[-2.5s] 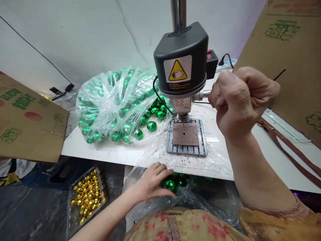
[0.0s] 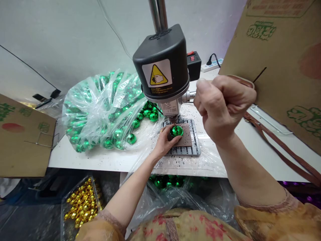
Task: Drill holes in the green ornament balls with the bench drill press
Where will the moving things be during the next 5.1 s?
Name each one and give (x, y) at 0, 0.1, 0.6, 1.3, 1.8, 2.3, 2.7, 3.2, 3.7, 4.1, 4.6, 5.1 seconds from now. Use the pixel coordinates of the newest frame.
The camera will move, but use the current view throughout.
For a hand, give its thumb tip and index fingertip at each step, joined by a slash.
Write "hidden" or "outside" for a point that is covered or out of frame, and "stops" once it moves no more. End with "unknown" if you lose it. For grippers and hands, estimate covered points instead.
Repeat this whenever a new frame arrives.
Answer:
green ornament ball: (177, 132) (176, 131) (176, 131) (176, 134) (171, 161) hidden hidden hidden hidden hidden hidden hidden
green ornament ball: (153, 117) (153, 117) (153, 117) (153, 117) (153, 117) (153, 117) (154, 116) (168, 128) (174, 130) (177, 131) stops
left hand: (180, 135)/(176, 124) (180, 135)/(176, 124) (180, 135)/(176, 124) (180, 135)/(176, 125) (179, 164)/(174, 151) (154, 140)/(155, 135) (158, 117)/(157, 112) (167, 127)/(167, 122) (175, 134)/(172, 124) (180, 134)/(175, 124) stops
right hand: (196, 80)/(210, 112) (195, 88)/(210, 117) (197, 104)/(212, 123) (193, 118)/(212, 135) (197, 74)/(208, 102) (200, 73)/(211, 104) (195, 85)/(213, 110) (200, 80)/(209, 107) (198, 82)/(216, 110) (198, 58)/(212, 94) (197, 90)/(210, 117) (198, 102)/(213, 121)

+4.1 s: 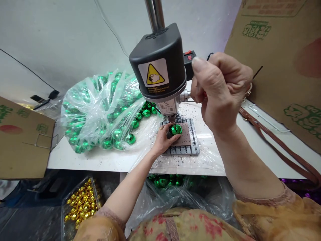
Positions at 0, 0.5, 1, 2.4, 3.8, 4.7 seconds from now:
drill press feed lever: (193, 96) (191, 98) (192, 99) (189, 103) (188, 103) (194, 97)
green ornament ball: (176, 131) (176, 131) (176, 131) (163, 167) hidden hidden
green ornament ball: (130, 139) (130, 139) (130, 139) (130, 139) (150, 133) (173, 131)
left hand: (179, 134)/(175, 123) (180, 135)/(175, 125) (180, 136)/(175, 125) (171, 166)/(167, 155) (146, 127)/(148, 125) (178, 133)/(171, 125)
right hand: (193, 58)/(209, 93) (194, 90)/(207, 116) (195, 101)/(211, 120) (191, 82)/(206, 103) (191, 90)/(204, 113) (195, 87)/(210, 111)

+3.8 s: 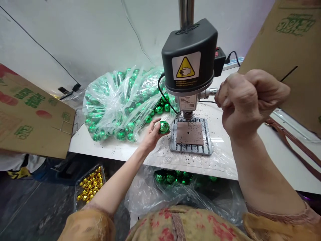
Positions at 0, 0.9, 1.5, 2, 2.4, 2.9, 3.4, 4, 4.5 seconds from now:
drill press feed lever: (217, 96) (224, 90) (224, 88) (219, 91) (218, 93) (217, 95) (218, 93) (214, 97) (212, 95)
green ornament ball: (164, 127) (189, 127) (192, 127) (191, 127) (191, 126) (191, 127) (190, 127) hidden hidden
left hand: (159, 122)/(160, 120) (190, 131)/(183, 122) (193, 133)/(187, 123) (193, 133)/(187, 123) (193, 133)/(187, 123) (193, 133)/(187, 123) (194, 133)/(187, 123) (166, 194)/(171, 187) (154, 127)/(159, 125)
right hand: (226, 81)/(231, 107) (231, 78)/(237, 106) (234, 55)/(237, 92) (224, 87)/(237, 116) (220, 96)/(233, 118) (218, 104)/(232, 124) (220, 96)/(236, 118) (243, 63)/(237, 96) (231, 61)/(232, 99)

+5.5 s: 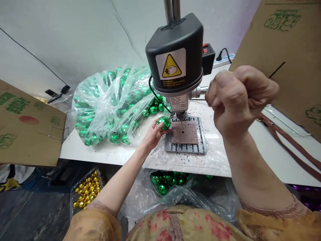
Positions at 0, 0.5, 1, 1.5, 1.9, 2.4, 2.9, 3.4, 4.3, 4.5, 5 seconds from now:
drill press feed lever: (207, 94) (211, 92) (211, 91) (209, 87) (209, 89) (207, 93) (206, 95) (207, 97) (204, 99) (200, 99) (204, 95)
green ornament ball: (164, 123) (178, 128) (181, 127) (184, 128) (185, 128) (184, 127) (184, 127) (184, 128) hidden hidden hidden
left hand: (164, 121)/(164, 118) (179, 131)/(176, 122) (184, 131)/(180, 122) (187, 131)/(181, 122) (188, 132)/(181, 123) (188, 132)/(181, 123) (188, 132)/(181, 123) (188, 132)/(181, 123) (156, 193)/(164, 190) (156, 192)/(164, 190) (153, 113)/(158, 109)
right hand: (215, 75)/(230, 105) (222, 76)/(228, 106) (221, 69)/(228, 104) (212, 21)/(230, 68) (214, 42)/(231, 89) (214, 87)/(226, 115) (207, 102)/(220, 125) (204, 110)/(221, 129) (246, 78)/(228, 96) (240, 60)/(228, 99) (215, 72)/(230, 107)

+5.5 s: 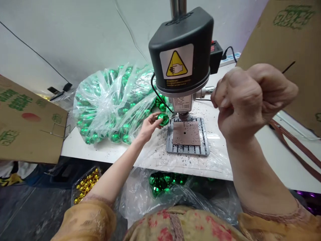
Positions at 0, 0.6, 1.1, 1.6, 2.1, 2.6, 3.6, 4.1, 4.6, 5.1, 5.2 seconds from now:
drill press feed lever: (213, 94) (220, 92) (221, 91) (221, 89) (216, 94) (214, 95) (216, 97) (212, 96) (213, 94) (216, 93) (218, 92)
green ornament ball: (163, 120) (180, 127) (182, 128) (187, 129) (186, 129) (186, 130) (179, 152) hidden hidden hidden hidden
green ornament ball: hidden (153, 118) (153, 118) (153, 118) (153, 118) (153, 118) (153, 118) (153, 118) (158, 117) (177, 123) (179, 126)
left hand: (163, 119)/(162, 114) (178, 128)/(176, 121) (180, 127)/(178, 121) (188, 131)/(183, 123) (189, 132)/(183, 123) (188, 132)/(184, 123) (182, 153)/(176, 144) (159, 165)/(163, 163) (159, 121)/(160, 113) (175, 124)/(172, 117) (177, 125)/(174, 118)
right hand: (226, 74)/(243, 111) (231, 72)/(234, 110) (235, 68)/(233, 109) unknown

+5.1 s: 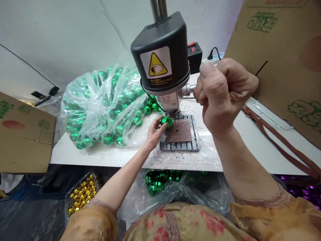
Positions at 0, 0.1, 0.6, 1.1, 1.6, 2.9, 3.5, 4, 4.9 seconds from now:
green ornament ball: (167, 122) (170, 124) (176, 126) (178, 126) (177, 126) (168, 152) hidden hidden hidden
green ornament ball: (148, 109) (148, 109) (148, 109) (148, 109) (148, 109) (148, 109) (148, 109) (145, 107) (166, 124)
left hand: (167, 123)/(165, 117) (169, 124)/(167, 117) (177, 129)/(173, 120) (181, 131)/(175, 122) (182, 131)/(176, 122) (175, 156)/(170, 145) (153, 181)/(159, 177) (148, 113)/(152, 108) (169, 126)/(165, 119)
right hand: (204, 63)/(212, 96) (205, 63)/(212, 96) (208, 60)/(213, 97) (202, 66)/(212, 103) (201, 91)/(214, 115) (195, 60)/(213, 87) (203, 61)/(212, 93) (201, 64)/(211, 100) (200, 64)/(212, 100)

